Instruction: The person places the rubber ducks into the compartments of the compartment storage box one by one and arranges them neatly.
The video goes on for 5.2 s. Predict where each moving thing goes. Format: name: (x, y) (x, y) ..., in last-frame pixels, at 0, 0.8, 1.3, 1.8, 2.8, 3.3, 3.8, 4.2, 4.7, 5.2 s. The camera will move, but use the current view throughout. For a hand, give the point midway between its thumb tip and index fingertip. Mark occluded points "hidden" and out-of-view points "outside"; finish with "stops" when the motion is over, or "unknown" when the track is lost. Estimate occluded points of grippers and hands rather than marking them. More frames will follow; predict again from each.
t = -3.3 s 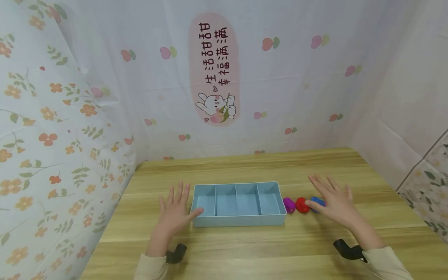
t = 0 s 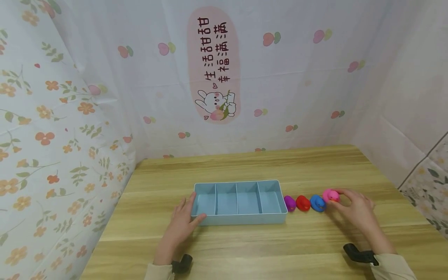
pink rubber duck: (330, 196) (315, 193) (301, 191) (291, 189) (272, 188) (263, 189) (255, 190) (247, 189) (236, 191) (225, 191)
right hand: (335, 197) (318, 194) (305, 193) (295, 191) (275, 190) (266, 191) (257, 192) (249, 192) (238, 192) (226, 194)

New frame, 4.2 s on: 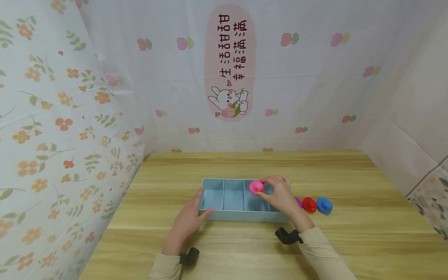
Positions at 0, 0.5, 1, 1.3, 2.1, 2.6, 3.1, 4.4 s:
pink rubber duck: (256, 187) (245, 188) (234, 188) (227, 188) (212, 193) (211, 196) (211, 199) (213, 200)
right hand: (258, 190) (247, 189) (236, 191) (229, 190) (213, 196) (213, 198) (213, 200) (225, 193)

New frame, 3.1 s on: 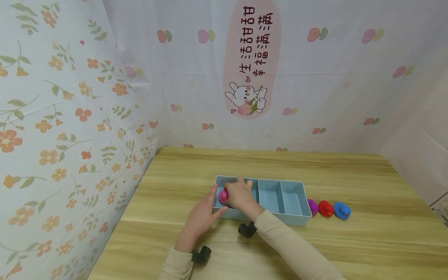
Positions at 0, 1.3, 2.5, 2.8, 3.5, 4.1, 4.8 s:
right hand: (227, 199) (240, 193) (267, 194) (274, 194) (296, 194) (318, 198) (340, 203)

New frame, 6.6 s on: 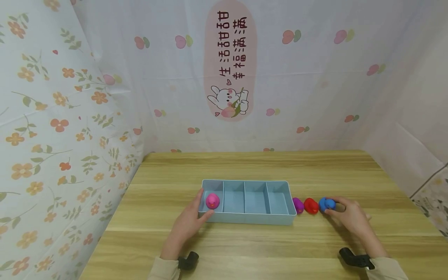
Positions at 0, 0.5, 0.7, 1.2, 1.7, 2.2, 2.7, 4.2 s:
blue rubber duck: (327, 205) (325, 201) (322, 198) (319, 194) (310, 190) (296, 189) (285, 190) (251, 191)
right hand: (330, 205) (328, 200) (325, 198) (322, 194) (312, 190) (298, 189) (287, 190) (251, 192)

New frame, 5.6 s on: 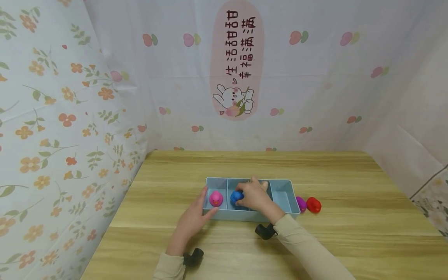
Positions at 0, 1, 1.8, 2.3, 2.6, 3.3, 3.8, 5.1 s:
right hand: (238, 200) (236, 199) (253, 191) (275, 190) (288, 192) (313, 199) (317, 206) (316, 205)

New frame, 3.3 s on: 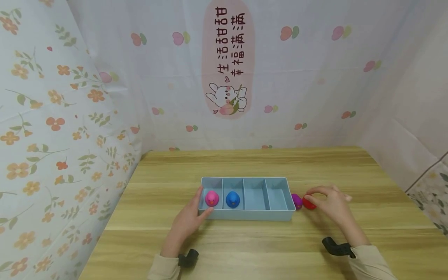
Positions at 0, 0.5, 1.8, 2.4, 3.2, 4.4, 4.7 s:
red rubber duck: (309, 203) (310, 201) (309, 200) (310, 193) (303, 187) (275, 187) (269, 189)
right hand: (309, 196) (313, 203) (312, 201) (312, 195) (306, 186) (278, 189) (271, 191)

